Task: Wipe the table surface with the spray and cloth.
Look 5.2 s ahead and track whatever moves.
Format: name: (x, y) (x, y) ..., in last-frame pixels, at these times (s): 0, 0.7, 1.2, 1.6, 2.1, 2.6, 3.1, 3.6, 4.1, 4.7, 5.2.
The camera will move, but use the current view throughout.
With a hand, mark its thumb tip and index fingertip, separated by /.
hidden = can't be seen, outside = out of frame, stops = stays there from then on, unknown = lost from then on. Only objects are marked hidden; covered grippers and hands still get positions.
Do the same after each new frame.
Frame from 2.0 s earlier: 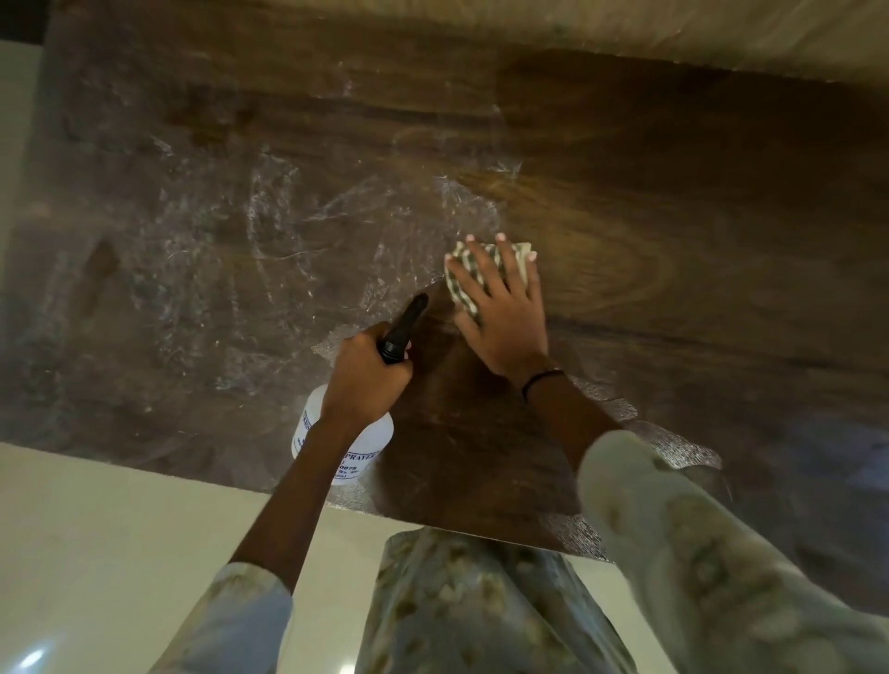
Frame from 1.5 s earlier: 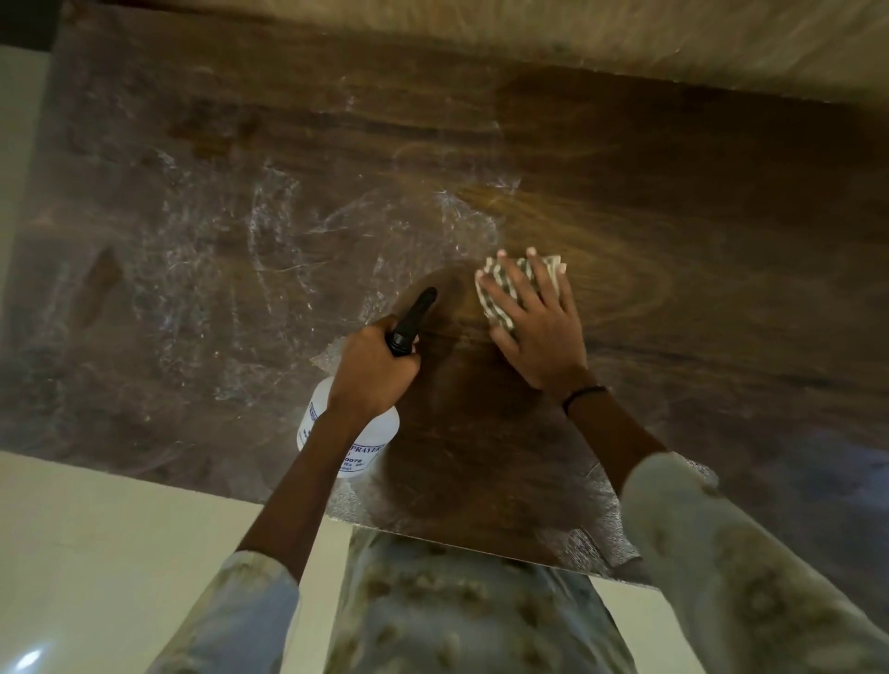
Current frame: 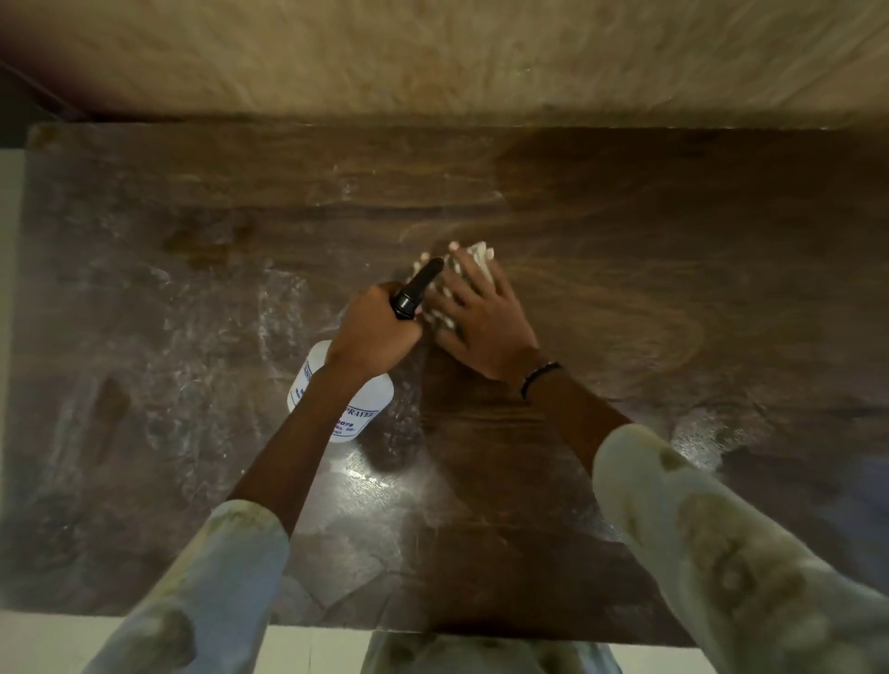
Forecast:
white spray bottle with black nozzle: (367, 397) (361, 349) (384, 290) (357, 277) (296, 296) (261, 309) (249, 318) (226, 357) (247, 406) (263, 444) (249, 472)
folded checkered cloth: (453, 282) (462, 286) (540, 229) (525, 157) (481, 183) (421, 216) (345, 201) (315, 157) (400, 196) (384, 207) (323, 320)
left hand: (412, 318)/(417, 311) (406, 276)/(416, 271) (438, 220)/(432, 214) (407, 208)/(405, 204) (341, 221)/(343, 219) (302, 233)/(310, 227) (293, 242)/(292, 244) (265, 277)/(270, 273) (334, 383)/(339, 382) (302, 368)/(312, 357) (282, 388)/(290, 378)
right hand: (439, 324)/(429, 285) (453, 329)/(433, 284) (519, 268)/(509, 213) (489, 168)/(505, 130) (473, 198)/(463, 159) (404, 249)/(396, 204) (325, 237)/(323, 204) (293, 188)/(292, 149) (383, 225)/(377, 181) (362, 238)/(357, 197) (323, 361)/(299, 330)

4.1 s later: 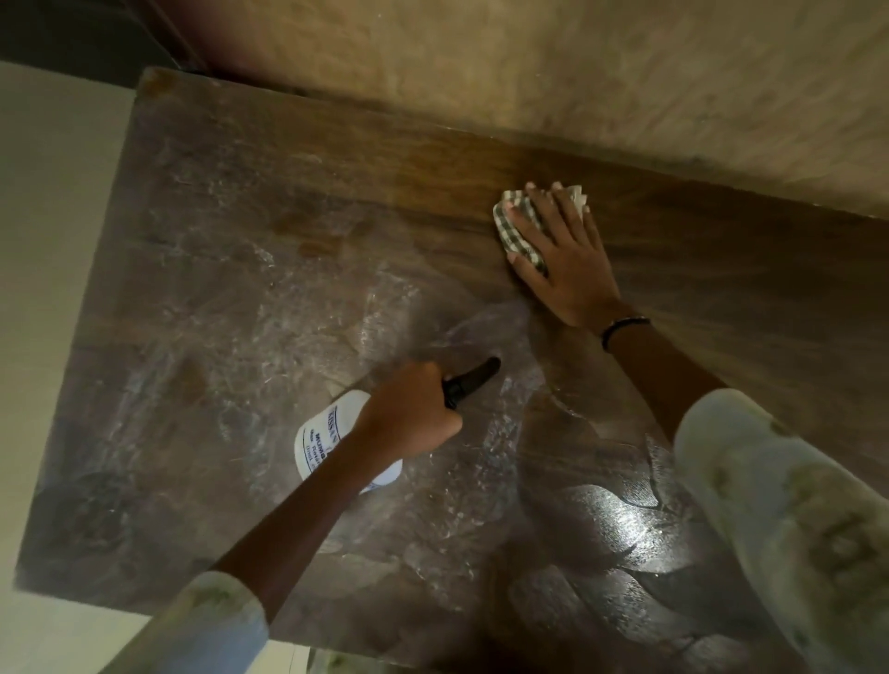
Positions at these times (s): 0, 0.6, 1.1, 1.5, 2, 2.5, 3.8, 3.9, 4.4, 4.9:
white spray bottle with black nozzle: (347, 417) (361, 462) (346, 491) (339, 510) (350, 554) (405, 624) outside outside outside outside
folded checkered cloth: (538, 224) (517, 231) (432, 337) (500, 285) (534, 335) (520, 401) (501, 424) (453, 412) (490, 453) (544, 525)
left hand: (441, 408)/(445, 406) (412, 386)/(422, 376) (391, 405)/(399, 396) (378, 420)/(389, 410) (393, 461)/(403, 452) (454, 539)/(456, 522) (393, 586)/(404, 580) (389, 590)/(399, 581) (371, 631)/(377, 624) outside
right hand: (515, 250)/(514, 202) (489, 259)/(488, 214) (426, 380)/(404, 342) (479, 313)/(468, 269) (522, 363)/(504, 320) (512, 437)/(490, 395) (478, 454)/(467, 405) (428, 444)/(419, 395) (464, 480)/(460, 430) (522, 554)/(519, 500)

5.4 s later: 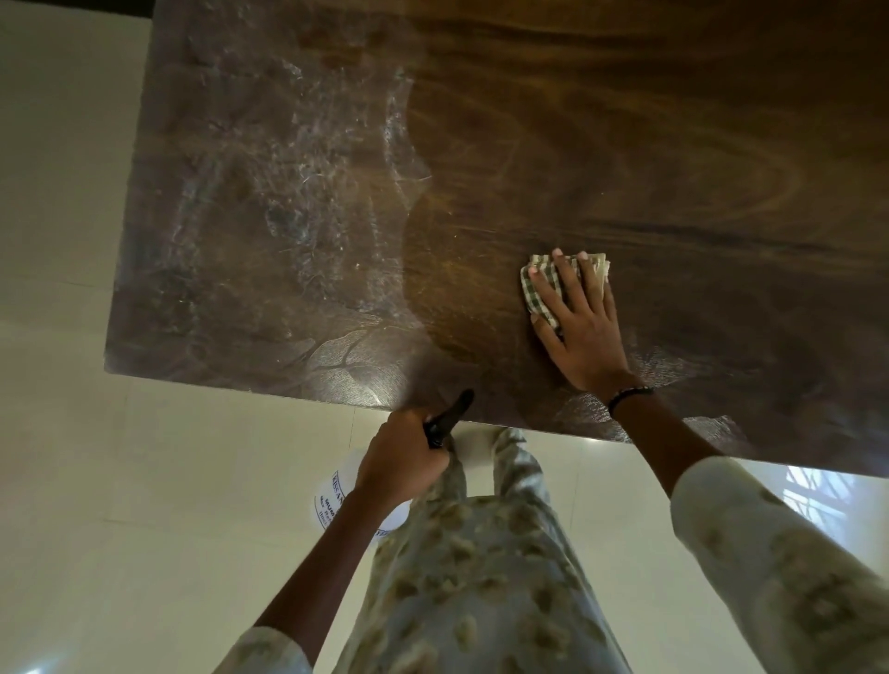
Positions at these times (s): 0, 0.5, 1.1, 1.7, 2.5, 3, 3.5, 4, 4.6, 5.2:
white spray bottle with black nozzle: (393, 513) (367, 503) (338, 518) (315, 526) (267, 496) (286, 450) (326, 392) (327, 348) (306, 324) (294, 260)
folded checkered cloth: (564, 286) (489, 388) (467, 383) (445, 317) (372, 305) (416, 299) (435, 284) (464, 193) (425, 217) (413, 196)
left hand: (432, 446)/(434, 445) (404, 429)/(415, 403) (367, 441)/(379, 422) (337, 448)/(340, 444) (290, 413)/(300, 390) (317, 368)/(324, 359) (363, 314)/(364, 315) (352, 268)/(353, 266) (333, 238)/(334, 235) (331, 185)/(340, 184)
right hand: (539, 312)/(539, 268) (486, 429)/(465, 388) (462, 425)/(438, 382) (427, 347)/(416, 304) (356, 337)/(344, 296) (410, 333)/(392, 291) (437, 325)/(411, 283) (454, 224)/(440, 183) (424, 254)/(399, 216) (414, 236)/(391, 194)

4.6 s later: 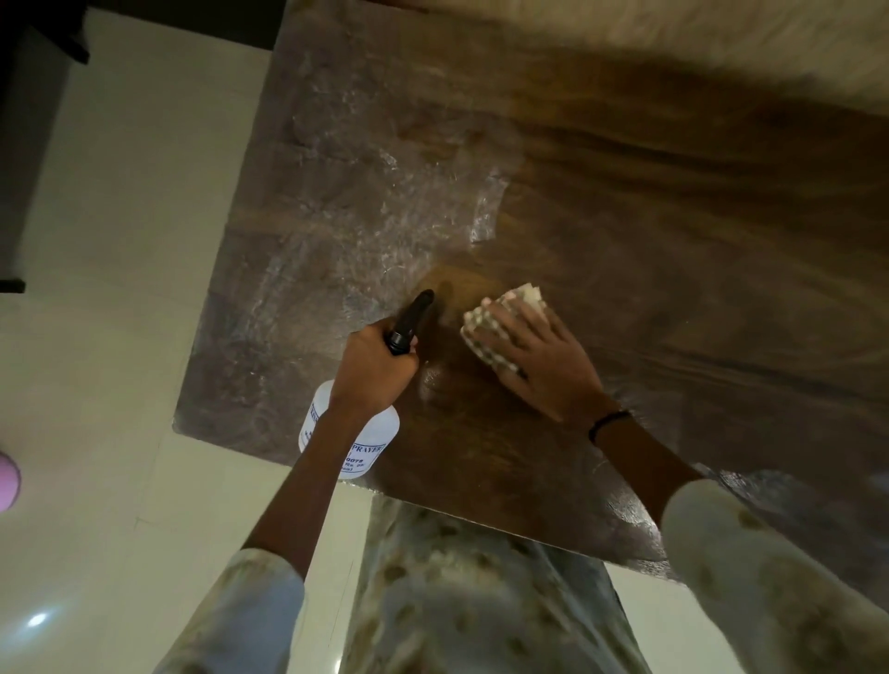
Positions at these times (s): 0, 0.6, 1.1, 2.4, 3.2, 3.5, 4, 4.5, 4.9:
white spray bottle with black nozzle: (376, 431) (373, 366) (391, 312) (368, 249) (378, 187) (356, 186) (319, 179) (298, 166) (271, 151)
folded checkered cloth: (503, 325) (493, 302) (532, 243) (463, 199) (557, 101) (455, 75) (477, 44) (460, 80) (451, 54)
left hand: (413, 346)/(412, 340) (418, 294)/(427, 291) (440, 250)/(445, 252) (420, 185)/(427, 186) (429, 117)/(432, 116) (407, 120)/(412, 122) (366, 112)/(371, 112) (342, 95)/(344, 98) (295, 71)/(300, 77)
right hand: (497, 362)/(477, 321) (488, 341)/(471, 297) (512, 276)/(510, 228) (448, 240)/(436, 199) (532, 129)/(536, 87) (431, 108)/(432, 80) (444, 70)/(454, 30) (440, 112)/(437, 65) (427, 84)/(428, 42)

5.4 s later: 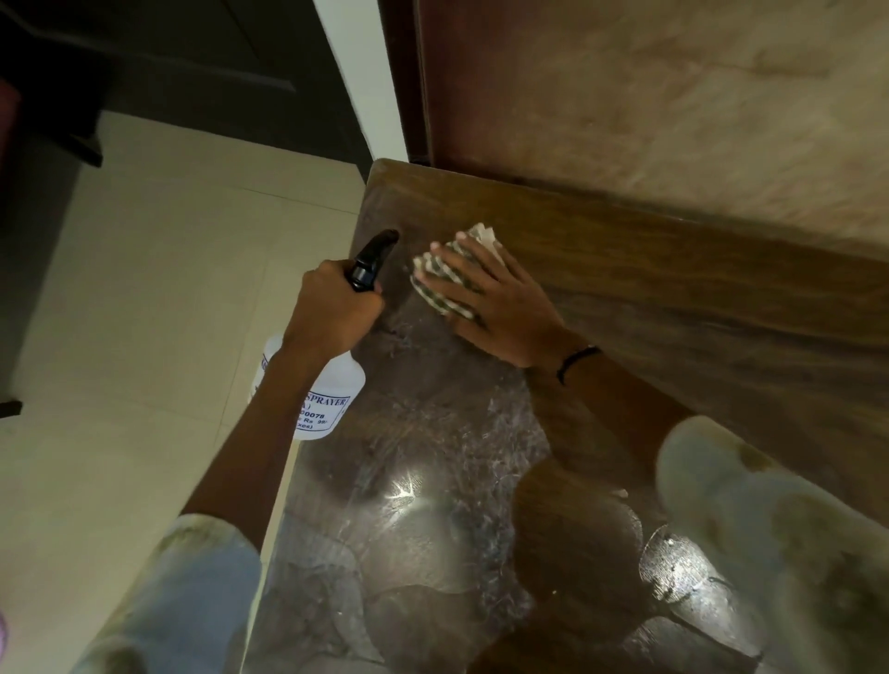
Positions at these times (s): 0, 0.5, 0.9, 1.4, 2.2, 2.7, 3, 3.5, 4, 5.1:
white spray bottle with black nozzle: (336, 379) (319, 385) (301, 385) (307, 416) (342, 505) (396, 544) (374, 532) (349, 540) (355, 568) outside
folded checkered cloth: (457, 268) (417, 245) (414, 212) (387, 254) (479, 264) (515, 302) (514, 301) (513, 393) (496, 429) (562, 458)
left hand: (377, 289)/(377, 286) (354, 293)/(355, 297) (328, 296)/(330, 301) (343, 318)/(345, 321) (386, 416)/(392, 408) (445, 455)/(449, 447) (419, 440)/(422, 436) (386, 446)/(393, 433) (394, 470)/(399, 461) (444, 619)/(447, 617)
right hand: (452, 308)/(427, 268) (410, 280)/(392, 243) (401, 246)/(387, 206) (377, 294)/(361, 262) (470, 296)/(449, 256) (507, 336)/(488, 292) (500, 336)/(483, 291) (514, 432)/(485, 390) (498, 472)/(467, 431) (543, 493)/(529, 440)

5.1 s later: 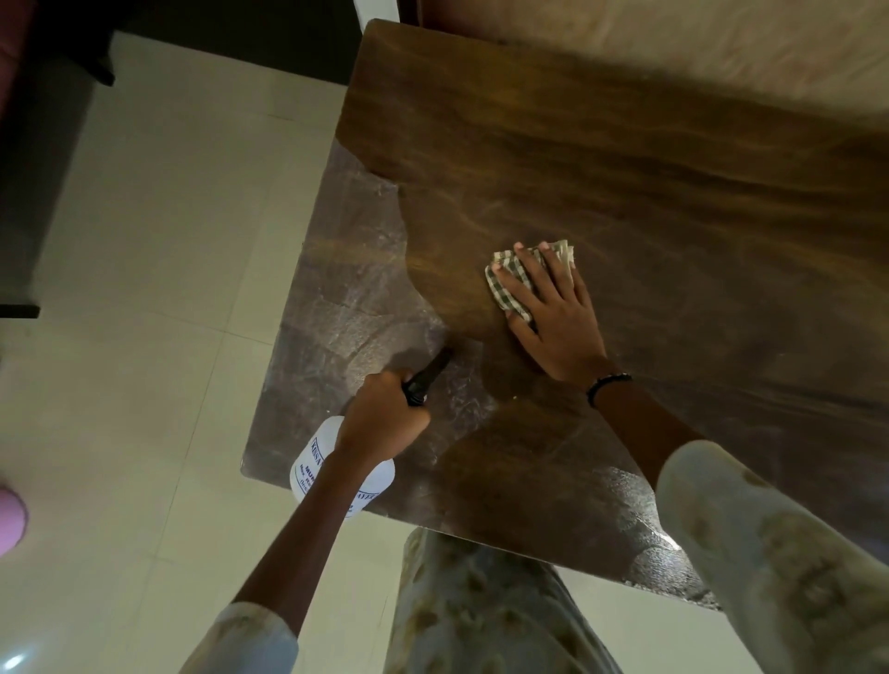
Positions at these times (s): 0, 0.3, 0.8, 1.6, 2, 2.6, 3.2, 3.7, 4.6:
white spray bottle with black nozzle: (375, 478) (363, 484) (360, 498) (357, 606) (354, 637) (311, 651) (274, 656) (250, 651) (210, 598)
folded checkered cloth: (529, 279) (485, 285) (489, 320) (425, 372) (473, 412) (386, 434) (350, 463) (393, 437) (335, 443)
left hand: (419, 405)/(422, 402) (398, 406)/(402, 407) (394, 402)/(395, 404) (390, 508)/(401, 503) (371, 532)/(377, 529) (330, 545)/(339, 539) (295, 553)/(309, 541) (267, 542)/(268, 549) (232, 505)/(246, 491)
right hand: (512, 311)/(502, 266) (466, 317)/(456, 274) (480, 355)/(462, 310) (417, 410)/(395, 370) (468, 455)/(445, 409) (375, 470)/(353, 432) (345, 503)/(319, 462) (393, 472)/(363, 433) (340, 484)/(304, 448)

